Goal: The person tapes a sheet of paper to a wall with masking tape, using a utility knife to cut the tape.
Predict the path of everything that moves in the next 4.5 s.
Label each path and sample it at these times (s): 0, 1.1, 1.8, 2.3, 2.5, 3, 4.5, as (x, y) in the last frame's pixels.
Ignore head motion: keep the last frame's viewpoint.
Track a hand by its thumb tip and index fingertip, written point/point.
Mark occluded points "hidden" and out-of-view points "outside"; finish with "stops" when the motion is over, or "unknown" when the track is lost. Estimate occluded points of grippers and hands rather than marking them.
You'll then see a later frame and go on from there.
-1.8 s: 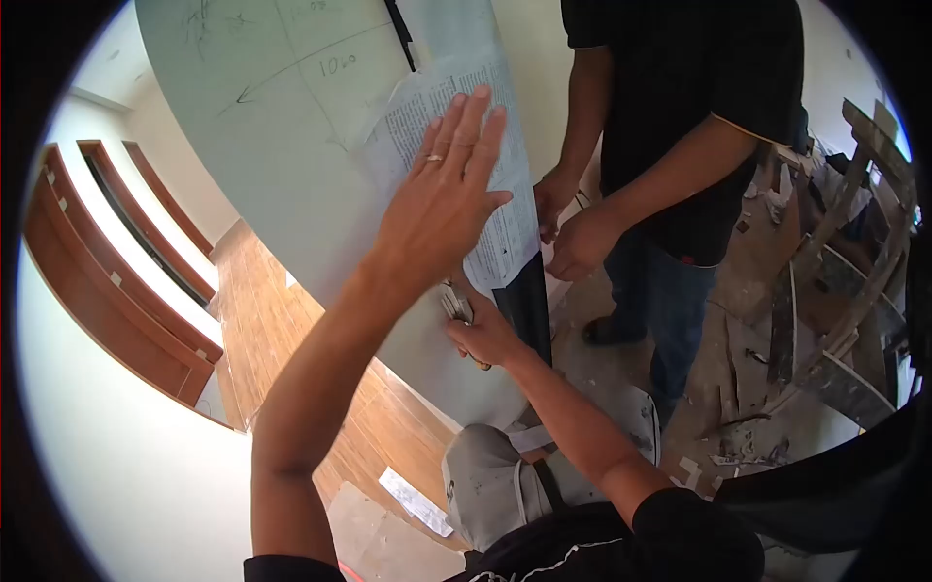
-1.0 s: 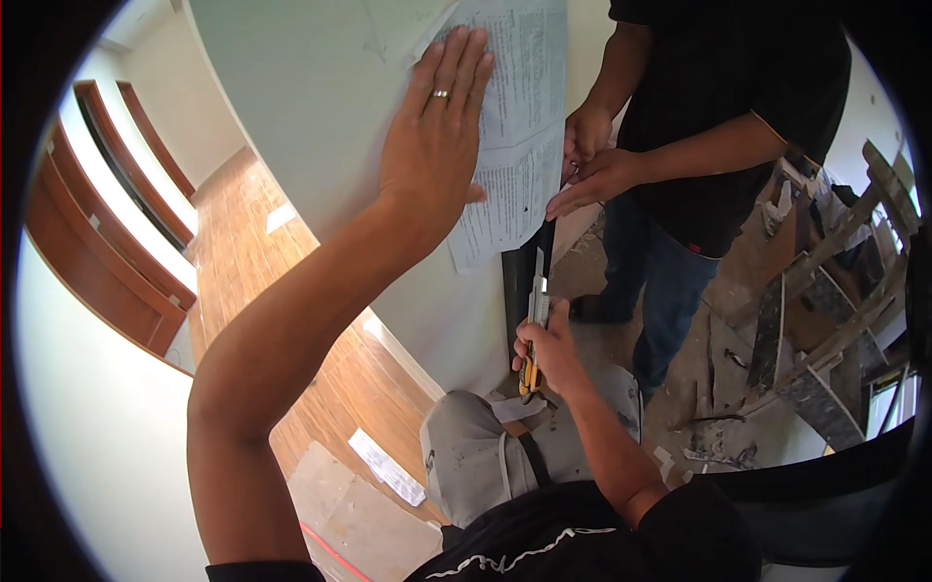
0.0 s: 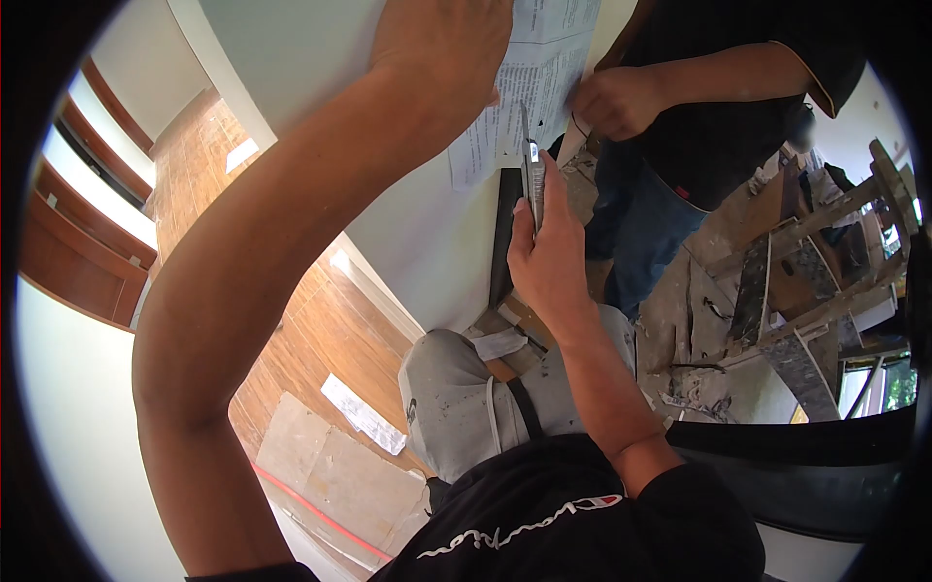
utility knife: (534, 178) (556, 94) (552, 97) (555, 93) (556, 93) (555, 89) (669, 146)
right hand: (522, 207)/(545, 159) (548, 128)/(583, 55) (545, 131)/(579, 60) (546, 128)/(579, 57) (547, 126)/(582, 57) (550, 124)/(581, 52) (656, 153)/(689, 109)

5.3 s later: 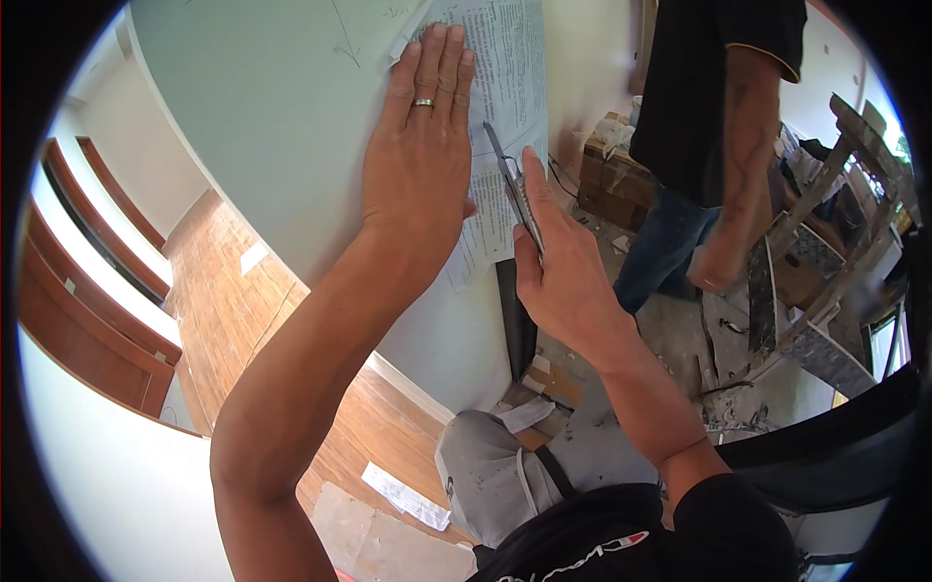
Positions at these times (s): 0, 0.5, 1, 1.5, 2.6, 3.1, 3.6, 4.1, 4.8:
utility knife: (520, 201) (519, 203) (519, 226) (520, 252) (520, 284) (518, 292) (565, 361) (626, 226) (501, 93)
printed paper sheet: hidden hidden hidden hidden hidden hidden (503, 143) (502, 121) (498, 118)
right hand: (522, 236)/(536, 151) (522, 238)/(535, 156) (522, 258)/(533, 180) (522, 280)/(530, 208) (521, 308)/(532, 249) (520, 317)/(534, 260) (560, 372)/(579, 326) (626, 241)/(642, 191) (509, 148)/(529, 53)

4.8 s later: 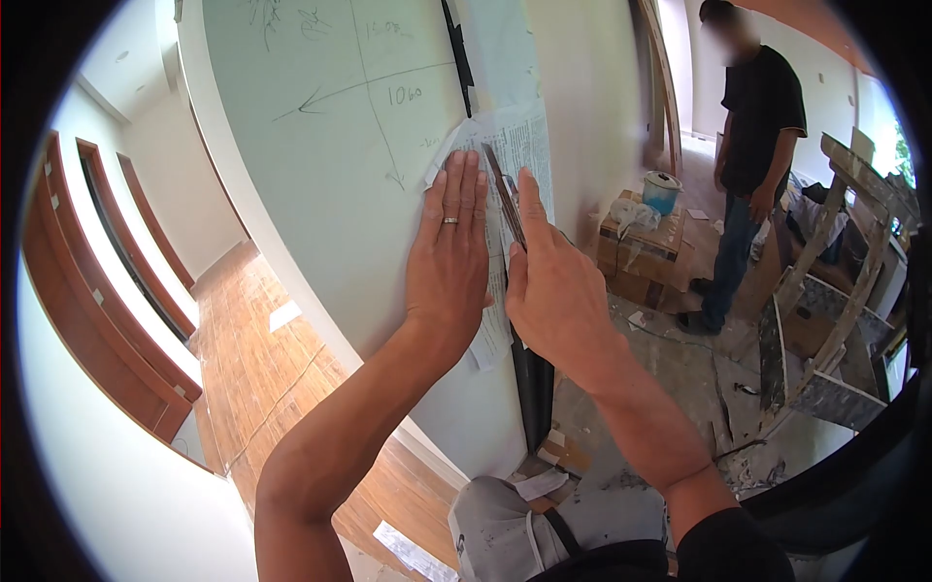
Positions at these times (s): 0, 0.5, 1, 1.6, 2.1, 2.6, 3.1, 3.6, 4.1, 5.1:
utility knife: (511, 211) (511, 208) (510, 217) (515, 240) (520, 275) (553, 268) (503, 187) (504, 184) (505, 187) (506, 216)
printed paper sheet: (511, 225) (509, 223) (510, 222) (511, 219) (515, 216) (515, 222) (517, 140) (523, 134) (525, 134) (525, 158)
right hand: (517, 254)/(532, 177) (518, 251)/(533, 174) (521, 255)/(532, 178) (524, 280)/(534, 206) (527, 309)/(538, 241) (550, 293)/(577, 217) (511, 228)/(529, 156) (515, 225)/(529, 153) (515, 223)/(529, 151) (520, 261)/(530, 191)

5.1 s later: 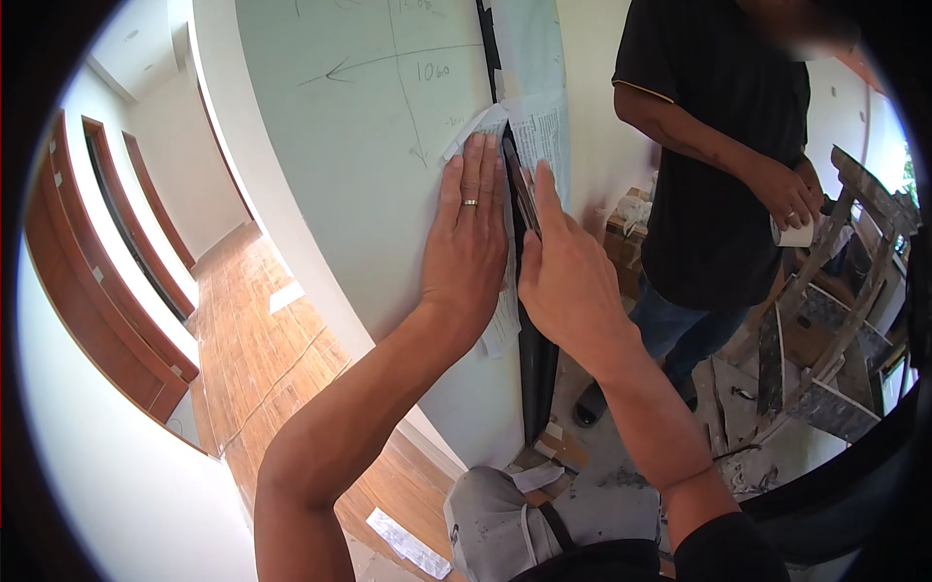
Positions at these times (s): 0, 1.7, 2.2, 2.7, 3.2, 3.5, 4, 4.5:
utility knife: (526, 201) hidden outside hidden hidden hidden hidden hidden
printed paper sheet: (545, 145) hidden hidden hidden (603, 214) (603, 214) (603, 214) (574, 184)
piece of masking tape: hidden hidden hidden (692, 402) (684, 381) (672, 367) (642, 366) (645, 340)

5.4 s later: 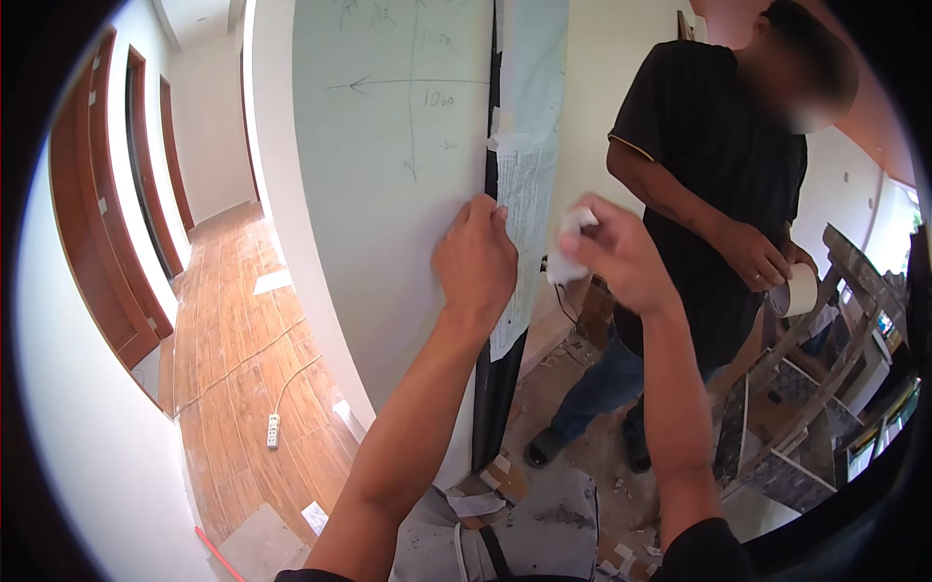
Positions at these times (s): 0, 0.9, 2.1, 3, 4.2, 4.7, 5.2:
printed paper sheet: (523, 240) (505, 272) (543, 223) (538, 222) (544, 225) (545, 220) (526, 209)
piece of masking tape: (569, 247) (530, 141) (544, 149) (530, 153) (517, 154) stops
left hand: (497, 210)/(491, 217) (582, 256)/(528, 199) (559, 269)/(499, 208) (554, 267)/(501, 207) stops
right hand: (561, 240)/(558, 234) (503, 139)/(497, 142) (503, 153)/(521, 159) (492, 146)/(509, 150) (485, 137)/(544, 93) (485, 126)/(549, 84) (492, 181)/(562, 121)

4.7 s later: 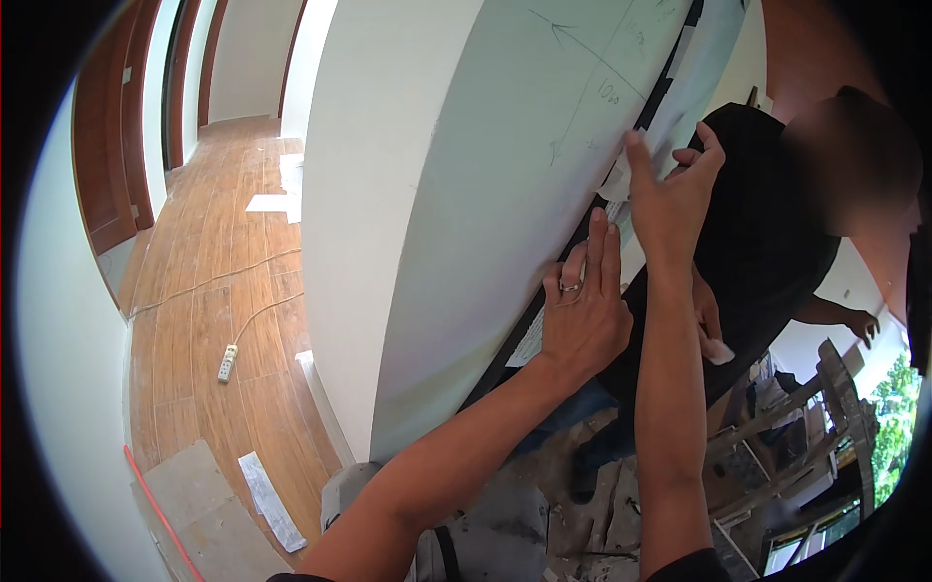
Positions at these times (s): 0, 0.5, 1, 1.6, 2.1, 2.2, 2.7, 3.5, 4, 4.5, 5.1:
printed paper sheet: (623, 255) (608, 235) (612, 243) (610, 242) (612, 229) (615, 225) (608, 232) (573, 276) stops
piece of masking tape: (719, 351) (719, 351) (719, 351) (719, 351) (719, 351) (719, 351) (601, 364) (557, 404) (542, 424) (544, 431) (539, 441)
left hand: (617, 303)/(605, 228) (614, 307)/(602, 228) (610, 311)/(600, 231) (609, 309)/(603, 231) (607, 316)/(600, 231) (606, 305)/(606, 216) (593, 279)/(629, 191) (541, 410)/(538, 404) (533, 421)/(531, 420) (530, 431)/(524, 426) (520, 417)/(508, 397)
right hand: (627, 142)/(695, 132) (607, 200)/(688, 171) (628, 169)/(697, 169) (639, 203)/(674, 208) (706, 326)/(628, 303) (692, 330)/(632, 309) (624, 339)/(602, 347) (565, 393)/(557, 389) (590, 403)/(586, 377) (542, 433)/(542, 428) (543, 441)/(546, 434)

